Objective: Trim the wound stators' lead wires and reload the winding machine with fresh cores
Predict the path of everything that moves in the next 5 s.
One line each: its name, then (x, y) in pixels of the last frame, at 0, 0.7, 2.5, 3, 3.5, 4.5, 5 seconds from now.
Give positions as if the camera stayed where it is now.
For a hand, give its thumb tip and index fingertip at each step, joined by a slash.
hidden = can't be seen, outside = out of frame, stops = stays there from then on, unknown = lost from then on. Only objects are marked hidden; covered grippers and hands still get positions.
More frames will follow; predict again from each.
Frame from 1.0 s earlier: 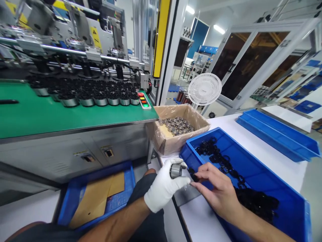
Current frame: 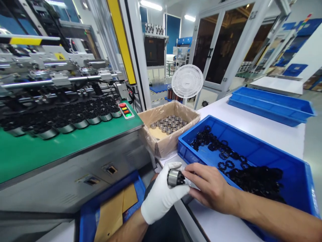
steel stator core: hidden hidden hidden hidden hidden (183, 170) (175, 169)
black plastic end cap: hidden hidden hidden hidden hidden (190, 172) (198, 169)
left hand: (190, 186)/(180, 166) (191, 189)/(183, 166) (155, 115)/(155, 109) (172, 129)/(170, 128) (174, 126)/(170, 126) (202, 185)/(187, 151) (183, 189)/(184, 151)

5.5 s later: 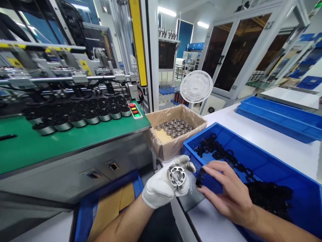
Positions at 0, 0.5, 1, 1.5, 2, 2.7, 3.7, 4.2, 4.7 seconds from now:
steel stator core: (177, 176) (187, 181) (188, 181) (187, 179) (180, 174) (181, 175) (169, 174) hidden hidden
black plastic end cap: (200, 177) (195, 183) (195, 183) (190, 179) (185, 176) (175, 171) (164, 172) hidden hidden
black plastic end cap: hidden hidden hidden hidden hidden (202, 180) (199, 179) (196, 176) (194, 173)
left hand: (177, 196)/(186, 160) (208, 200)/(195, 163) (199, 195)/(193, 163) (190, 183)/(193, 168) (186, 184)/(189, 168) (191, 188)/(183, 162) (165, 183)/(174, 162) (122, 189)/(124, 190) unknown
right hand: (202, 185)/(203, 170) (202, 190)/(196, 177) (200, 194)/(193, 178) (210, 149)/(211, 147) (202, 173)/(203, 171) (210, 180)/(207, 174) (206, 180)/(202, 175) unknown

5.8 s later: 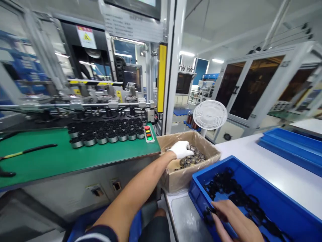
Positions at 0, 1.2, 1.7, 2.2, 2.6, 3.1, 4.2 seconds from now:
black plastic end cap: hidden (202, 235) (197, 235) (198, 232) (198, 230) hidden hidden
steel stator core: hidden (195, 226) (192, 227) (194, 212) (197, 221) (176, 235) (189, 239)
left hand: (196, 152)/(193, 150) outside/(199, 203) outside/(198, 207) (196, 224)/(197, 200) (196, 223)/(199, 215) (168, 227)/(184, 223) outside/(199, 215)

